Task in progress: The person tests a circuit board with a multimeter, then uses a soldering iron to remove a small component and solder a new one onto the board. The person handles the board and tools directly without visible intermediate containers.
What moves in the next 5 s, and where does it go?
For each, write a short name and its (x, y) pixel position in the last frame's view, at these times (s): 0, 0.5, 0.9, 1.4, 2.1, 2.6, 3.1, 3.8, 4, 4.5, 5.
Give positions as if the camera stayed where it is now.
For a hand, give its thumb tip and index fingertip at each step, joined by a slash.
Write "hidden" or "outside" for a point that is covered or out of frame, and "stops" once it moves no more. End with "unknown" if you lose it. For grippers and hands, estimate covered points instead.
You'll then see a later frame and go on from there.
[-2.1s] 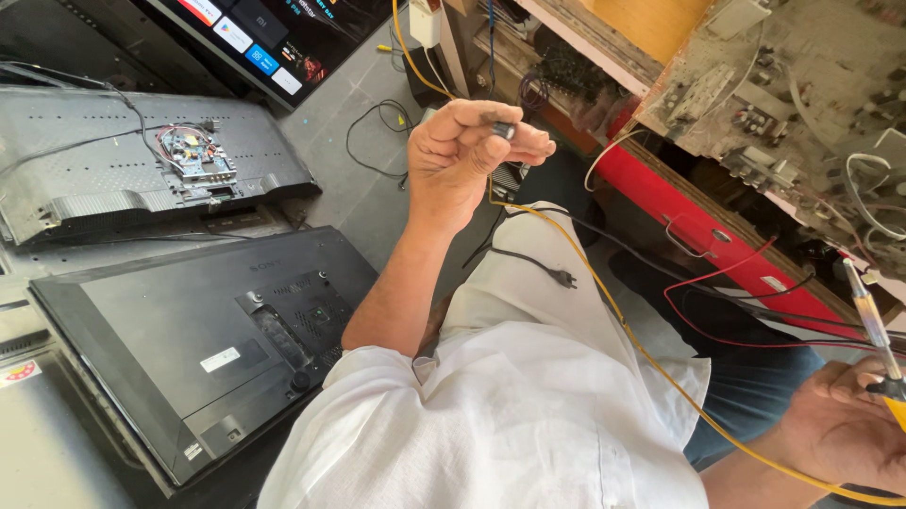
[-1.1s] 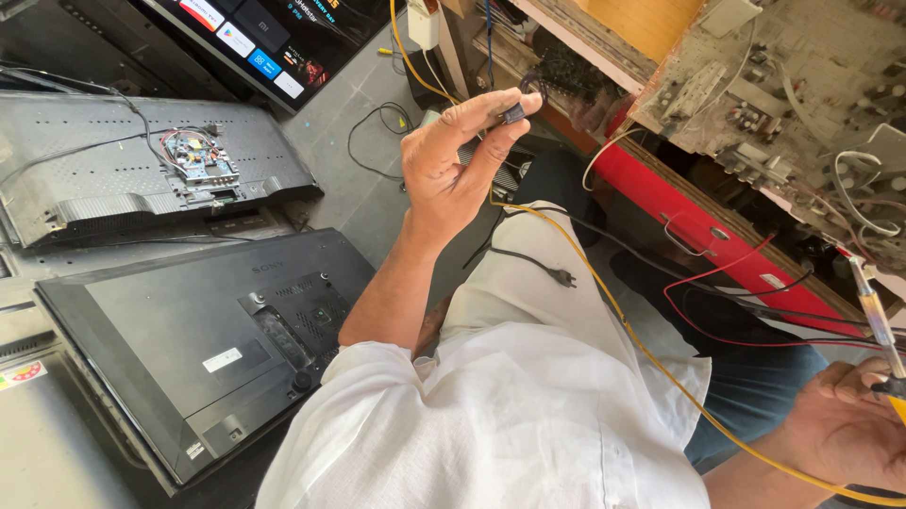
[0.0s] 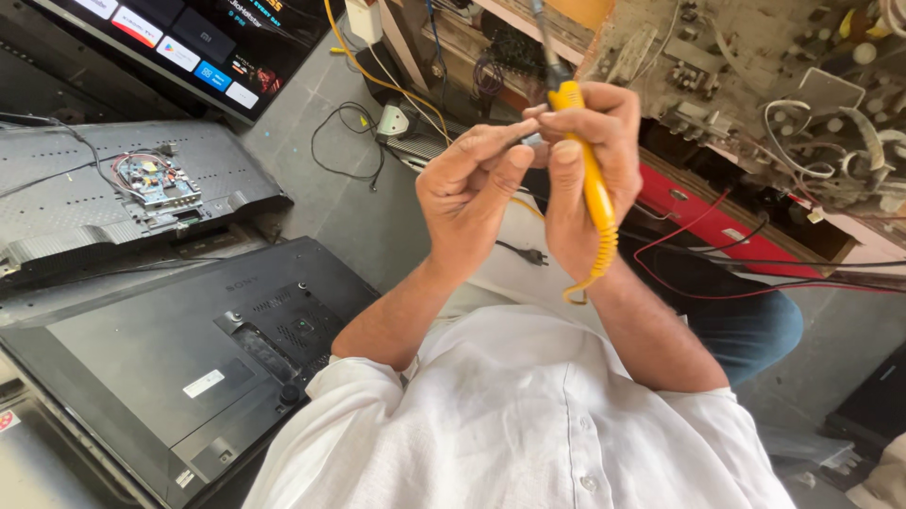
yellow soldering iron: (565, 93) (555, 100) (565, 100) (549, 111) (549, 120) (551, 118) (553, 114) (590, 124) (684, 252) outside outside
small dark capacitor: (531, 139) (544, 136) (546, 134) (546, 135) (546, 138) (547, 135) (551, 129) (505, 50) hidden hidden hidden
left hand: (523, 157)/(526, 133) (533, 159)/(536, 136) (525, 151)/(536, 138) (537, 158)/(538, 134) (524, 144)/(536, 137) (525, 141)/(537, 134) (527, 142)/(539, 124) (480, 62)/(485, 50) unknown
right hand: (563, 137)/(555, 120) (564, 113)/(546, 130) (580, 119)/(553, 128) (550, 133)/(547, 144) (563, 140)/(543, 151) (559, 139)/(543, 147) (561, 135)/(543, 142) (580, 144)/(580, 139) (700, 280)/(698, 257) outside outside

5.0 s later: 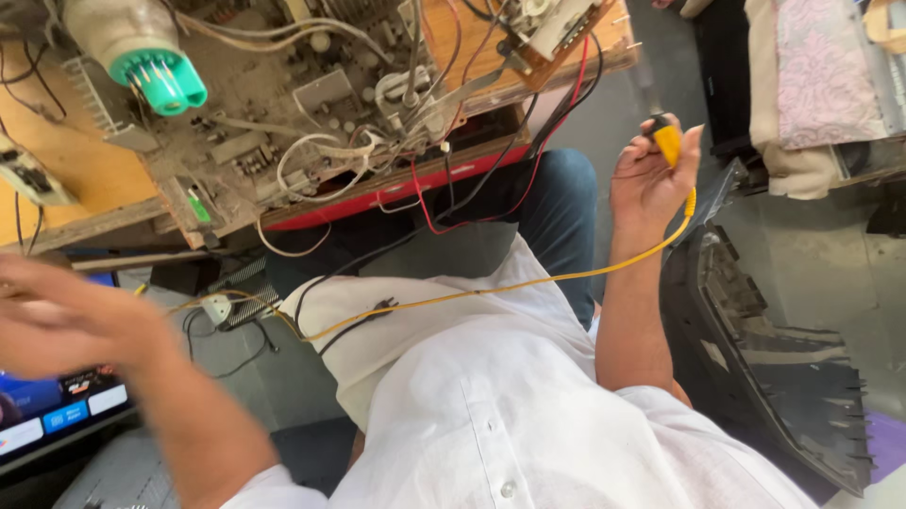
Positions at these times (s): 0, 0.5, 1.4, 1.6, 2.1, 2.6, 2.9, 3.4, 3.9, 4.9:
yellow soldering iron: (665, 136) (721, 152) (710, 186) (673, 192) (673, 196) (641, 205) (633, 205) (622, 210) (621, 213) (635, 216)
small green and brown circuit board: (549, 34) (549, 34) outside outside outside outside outside outside (511, 2) (519, 6)
left hand: (58, 253)/outside (541, 134)/(525, 62) (449, 51)/outside (433, 51)/outside (430, 46)/outside (441, 49)/outside (446, 53)/outside (452, 58)/outside (461, 67)/outside (477, 78)/outside
right hand: (708, 118)/(666, 107) (766, 165)/(734, 132) (720, 219)/(733, 173) (671, 231)/(698, 191) (670, 229)/(696, 190) (638, 236)/(664, 200) (625, 232)/(652, 201) (606, 234)/(635, 212) (604, 238)/(632, 218) (620, 237)/(649, 215)

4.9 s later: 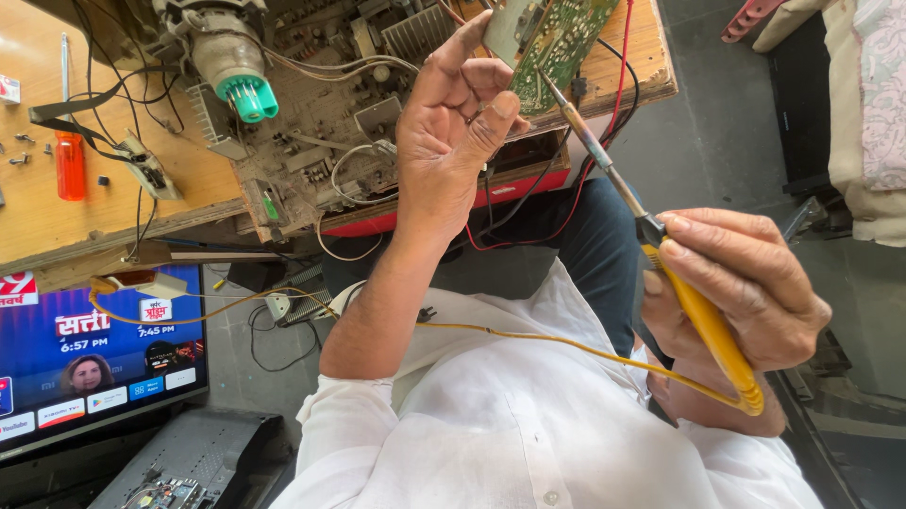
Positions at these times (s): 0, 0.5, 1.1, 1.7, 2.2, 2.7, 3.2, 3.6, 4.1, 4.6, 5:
yellow soldering iron: (654, 243) (799, 188) (759, 177) (625, 235) (626, 234) (624, 235) (629, 236) (632, 237) (668, 226) (801, 170) (724, 150)
small green and brown circuit board: (558, 48) (543, 54) (528, 54) (540, 52) (541, 54) (539, 53) (538, 53) (538, 53) (549, 50) (530, 49) (521, 48)
left hand: (511, 110)/(482, 34) (490, 100)/(475, 33) (468, 92)/(475, 37) (483, 97)/(477, 40) (487, 96)/(479, 43) (487, 100)/(475, 41) (496, 104)/(471, 40) (499, 106)/(470, 40) (514, 108)/(483, 41) (474, 90)/(473, 39) (460, 86)/(469, 39)
right hand: (638, 262)/(668, 243) (838, 205)/(802, 186) (799, 183)/(780, 163) (614, 259)/(638, 236) (615, 257)/(639, 236) (615, 260)/(638, 237) (619, 261)/(643, 239) (623, 262)/(650, 239) (671, 254)/(697, 229) (835, 167)/(799, 142) (778, 135)/(729, 129)

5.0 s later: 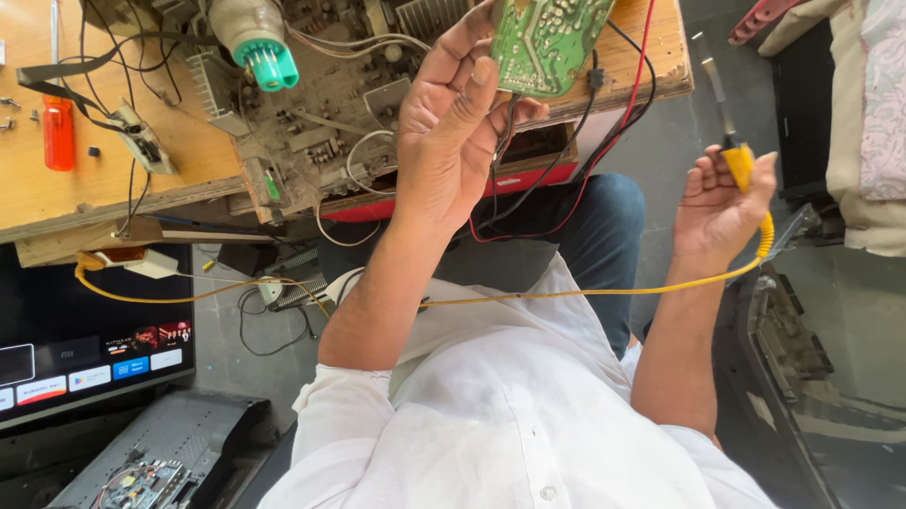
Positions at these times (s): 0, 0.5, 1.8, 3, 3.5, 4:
yellow soldering iron: (736, 156) (779, 187) (727, 222) (873, 214) (873, 198) (869, 195)
small green and brown circuit board: (549, 37) (546, 37) (549, 35) (621, 98) (616, 121) (611, 111)
left hand: (483, 72)/(493, 22) (479, 68)/(494, 24) (483, 84)/(494, 26) (599, 159)/(568, 90) (610, 185)/(589, 128) (595, 184)/(597, 132)
right hand: (793, 145)/(743, 135) (821, 208)/(787, 178) (740, 252)/(757, 209) (900, 251)/(860, 206) outside/(874, 184) (903, 237)/(870, 180)

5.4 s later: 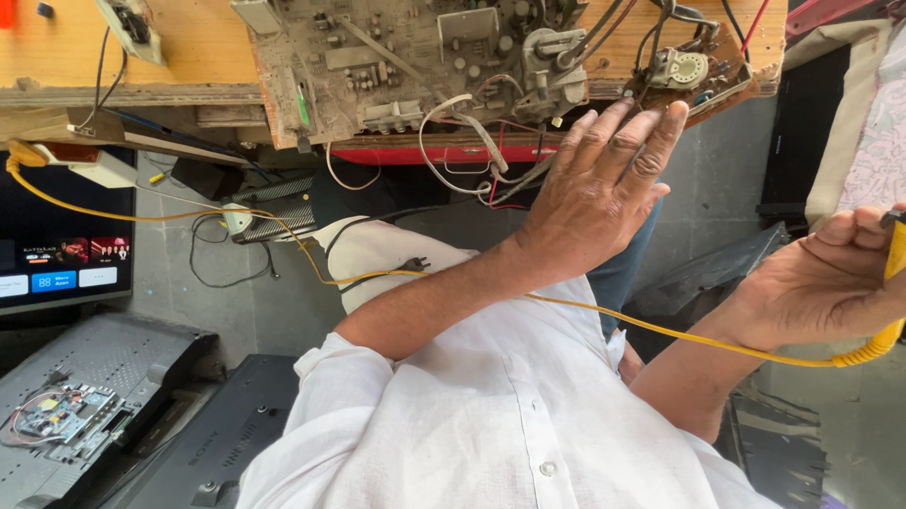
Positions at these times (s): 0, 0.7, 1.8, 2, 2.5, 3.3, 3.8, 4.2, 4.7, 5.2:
yellow soldering iron: (897, 233) (873, 206) (876, 212) (881, 215) (892, 211) outside (828, 100) (853, 88) (895, 53) (891, 33)
small green and brown circuit board: (691, 79) (687, 95) (662, 89) (652, 90) (654, 92) (677, 88) (699, 90) (710, 86) (742, 73) (742, 77)
left hand: (668, 195)/(675, 113) (655, 167)/(666, 107) (623, 156)/(648, 129) (611, 152)/(637, 128) (614, 155)/(638, 130) (630, 154)/(654, 127) (653, 158)/(675, 125) (661, 170)/(677, 124) (663, 154)/(656, 65) (665, 159)/(646, 51)
right hand: outside/(904, 222) (905, 244)/(894, 201) (903, 245)/(893, 212) outside/(897, 216) outside (877, 233)/outside (747, 129)/(794, 114) (770, 121)/(829, 104) (820, 98)/(901, 62) (818, 81)/(895, 48)

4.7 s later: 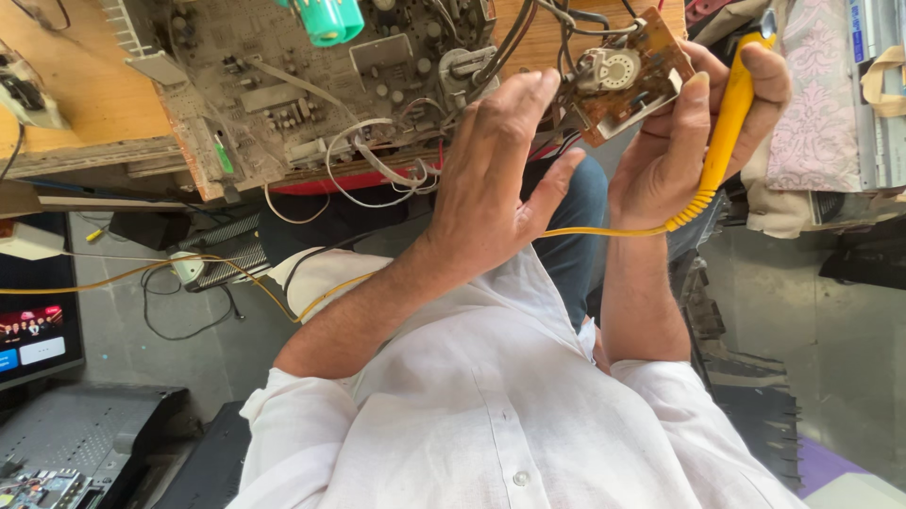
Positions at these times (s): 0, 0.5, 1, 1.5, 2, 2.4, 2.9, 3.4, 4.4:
yellow soldering iron: (753, 45) (746, 29) (726, 28) (738, 25) (746, 30) (742, 75) (764, 96) (728, 136) (662, 101)
small green and brown circuit board: (627, 78) (628, 81) (626, 81) (625, 82) (622, 75) (617, 81) (620, 125) (555, 136) (490, 75)
left hand: (572, 160)/(544, 81) (576, 164)/(536, 68) (570, 154)/(541, 81) (568, 155)/(535, 71) (544, 128)/(533, 110) (526, 116)/(530, 72) (604, 190)/(576, 115) (555, 200)/(505, 93) (427, 76)/outside
right hand: (700, 92)/(760, 52) (695, 76)/(753, 40) (677, 82)/(729, 38) (684, 82)/(737, 42) (691, 77)/(743, 48) (698, 87)/(753, 62) (683, 140)/(752, 106) (632, 183)/(701, 161) (562, 153)/(625, 128)

